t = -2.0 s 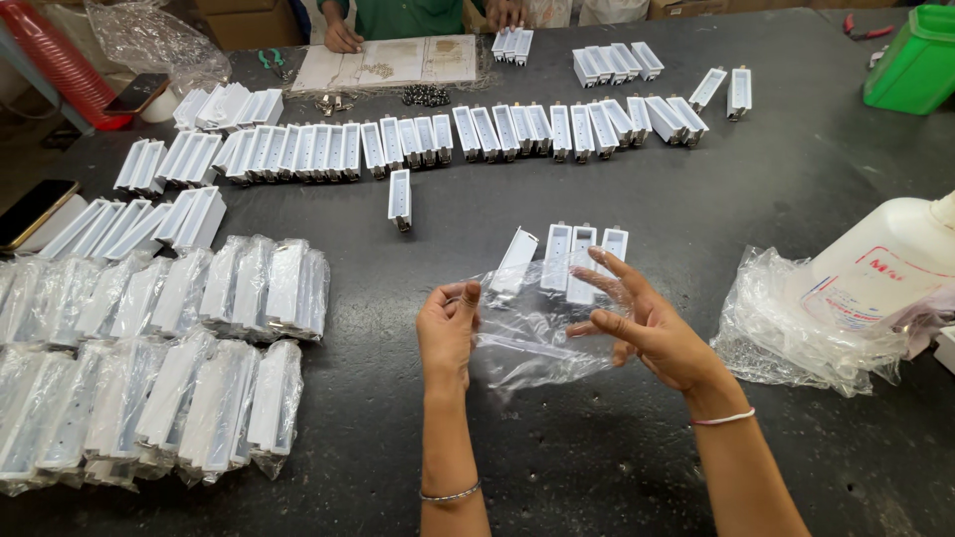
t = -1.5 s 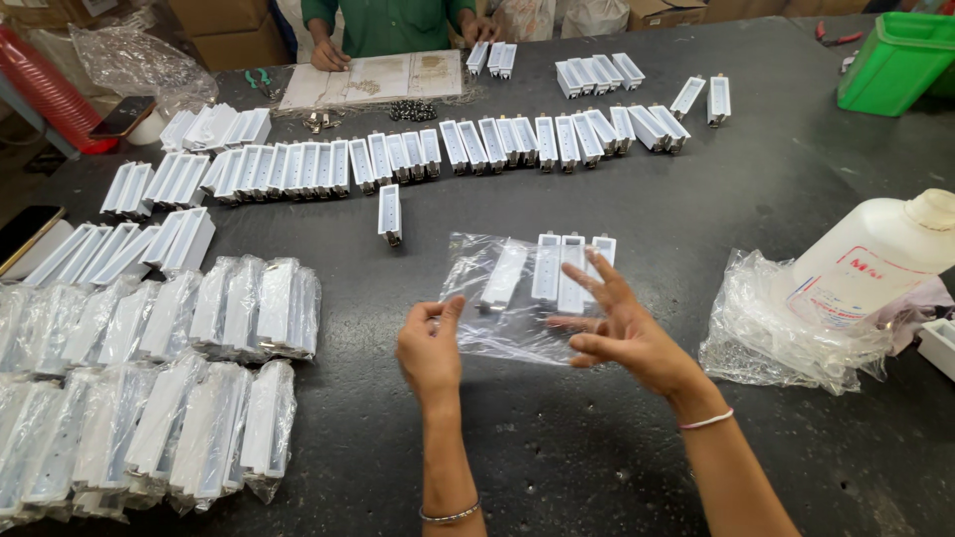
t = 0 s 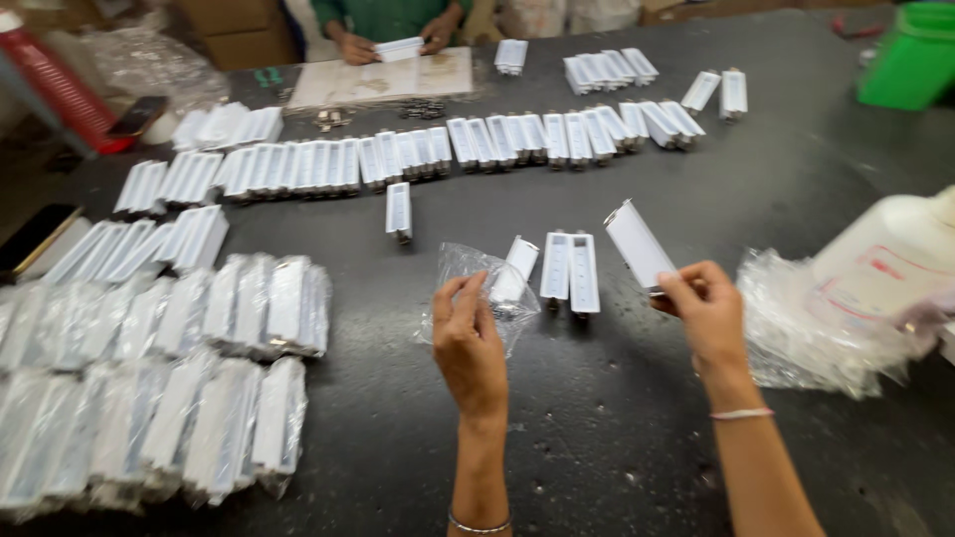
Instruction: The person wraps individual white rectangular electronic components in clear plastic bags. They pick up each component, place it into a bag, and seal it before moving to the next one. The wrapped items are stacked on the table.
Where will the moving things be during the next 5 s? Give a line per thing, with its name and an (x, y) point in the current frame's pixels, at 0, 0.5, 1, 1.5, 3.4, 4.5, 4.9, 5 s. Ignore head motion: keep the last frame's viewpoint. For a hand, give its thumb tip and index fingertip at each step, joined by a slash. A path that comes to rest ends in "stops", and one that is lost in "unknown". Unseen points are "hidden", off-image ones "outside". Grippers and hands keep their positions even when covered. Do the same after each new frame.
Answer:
white rectangular component: (642, 249) (554, 321) (557, 263) (532, 283) hidden hidden (528, 333) (540, 335)
clear plastic bag: (480, 295) (475, 294) (565, 250) (519, 279) hidden hidden (533, 338) (542, 351)
left hand: (484, 297)/(481, 273) (516, 293)/(511, 275) (572, 310)/(554, 285) (465, 297)/(500, 276) unknown
right hand: (661, 277)/(666, 283) (590, 317)/(588, 325) (583, 308)/(568, 304) (558, 327)/(545, 315) unknown

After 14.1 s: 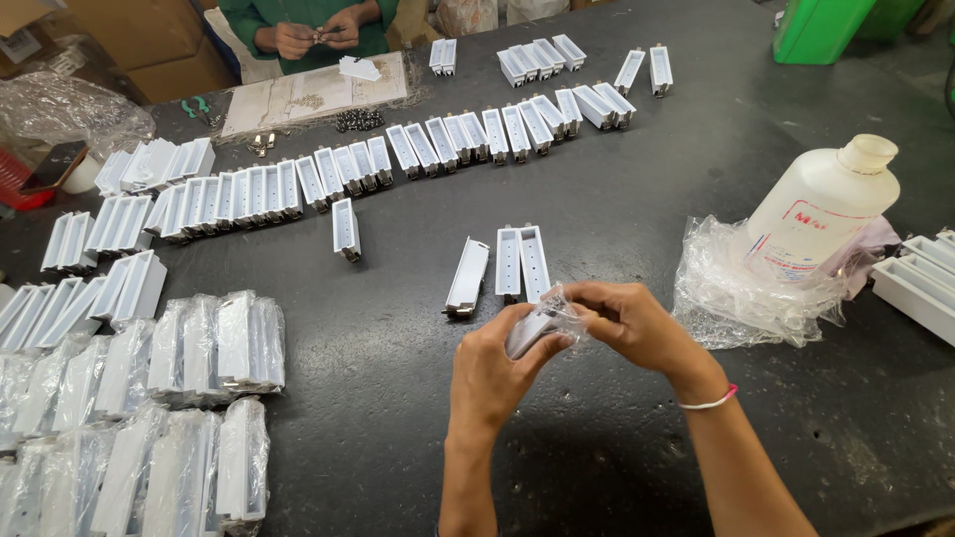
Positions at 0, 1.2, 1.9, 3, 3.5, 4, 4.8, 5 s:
clear plastic bag: (546, 324) (529, 331) (535, 325) (524, 326) (531, 336) (536, 334) (551, 334) (542, 332)
left hand: (571, 346)/(536, 313) (519, 327)/(534, 317) (541, 326)/(537, 308) (530, 321)/(523, 313) (538, 332)/(539, 321) (537, 327)/(524, 312) (538, 333)/(545, 320) (531, 328)/(535, 315)
right hand: (571, 316)/(555, 298) (555, 330)/(528, 320) (564, 336)/(548, 315) (539, 333)/(528, 307) (541, 327)/(542, 311) (562, 335)/(545, 322) (565, 333)/(553, 318) (559, 324)/(550, 314)

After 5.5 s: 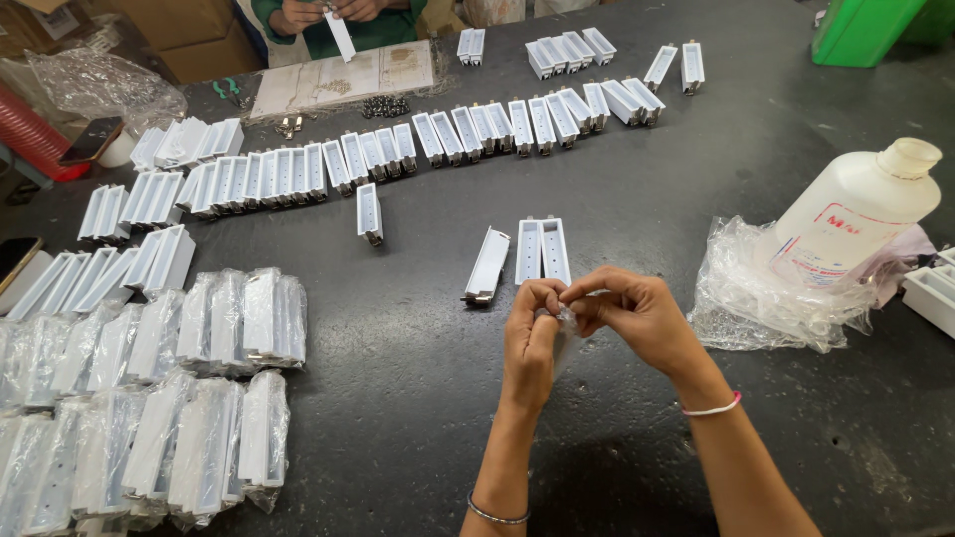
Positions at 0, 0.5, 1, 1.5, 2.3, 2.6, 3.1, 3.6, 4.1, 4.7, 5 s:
white rectangular component: (558, 336) (559, 340) (560, 338) (560, 336) (563, 337) (553, 320) (374, 320) (214, 421) (238, 408) stops
clear plastic bag: (561, 328) (561, 334) (560, 332) (560, 332) (565, 335) (552, 316) (376, 317) (214, 421) (238, 408) stops
left hand: (547, 321)/(558, 312) (551, 325)/(562, 315) (549, 322)/(556, 299) (556, 310)/(555, 299) (546, 303)/(555, 295) (592, 337)/(562, 278) (414, 315)/(368, 287) (266, 386)/(226, 370) (502, 309)/(479, 278) (748, 276)/(774, 251) (742, 315)/(745, 287)
right hand: (580, 306)/(568, 296) (581, 320)/(574, 314) (571, 330)/(557, 308) (564, 326)/(558, 309) (581, 316)/(555, 314) (603, 292)/(574, 293) (626, 250)/(616, 253) (623, 258)/(607, 253) (656, 260)/(642, 246) (795, 237)/(920, 224) (750, 256)/(876, 226)

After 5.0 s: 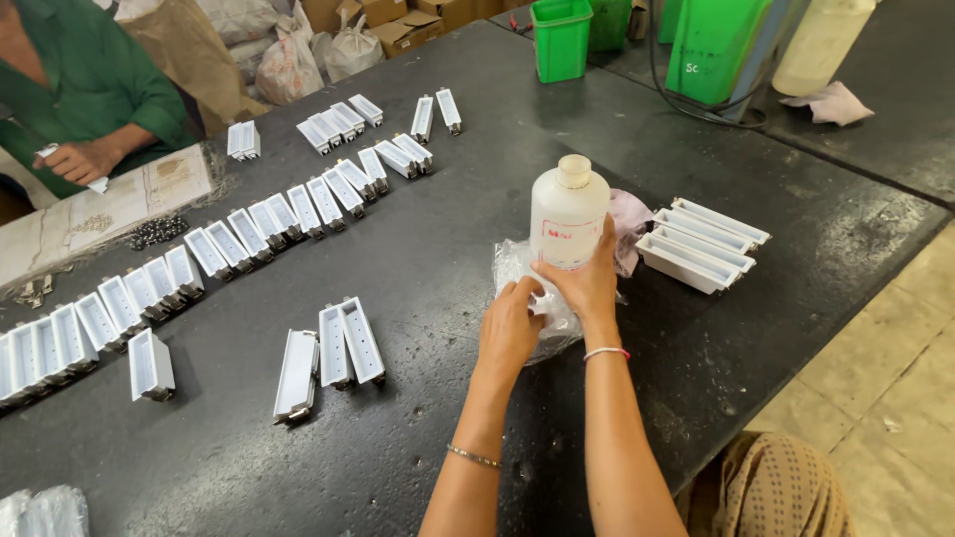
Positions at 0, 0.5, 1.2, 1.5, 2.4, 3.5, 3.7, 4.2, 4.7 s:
white plastic bottle with red label: (569, 221) (617, 219) (577, 217) (578, 220) (554, 235) stops
clear plastic bag: hidden (509, 286) (404, 373) (380, 392) (310, 388) (350, 429) (349, 431) (375, 426) (330, 416)
left hand: (546, 319)/(538, 294) (476, 292)/(484, 287) (319, 357)/(335, 366) (292, 389)/(305, 395) (236, 426)/(251, 419) (259, 407)/(269, 411) (274, 402)/(276, 411) (290, 406)/(290, 403) (232, 423)/(238, 423)
right hand: (534, 265)/(607, 210) (563, 242)/(630, 223) (544, 259)/(611, 214) (590, 228)/(639, 203) (359, 385)/(366, 383) (388, 352)/(373, 336) (379, 363)/(357, 343) (401, 349)/(399, 344) (410, 319)/(406, 324)

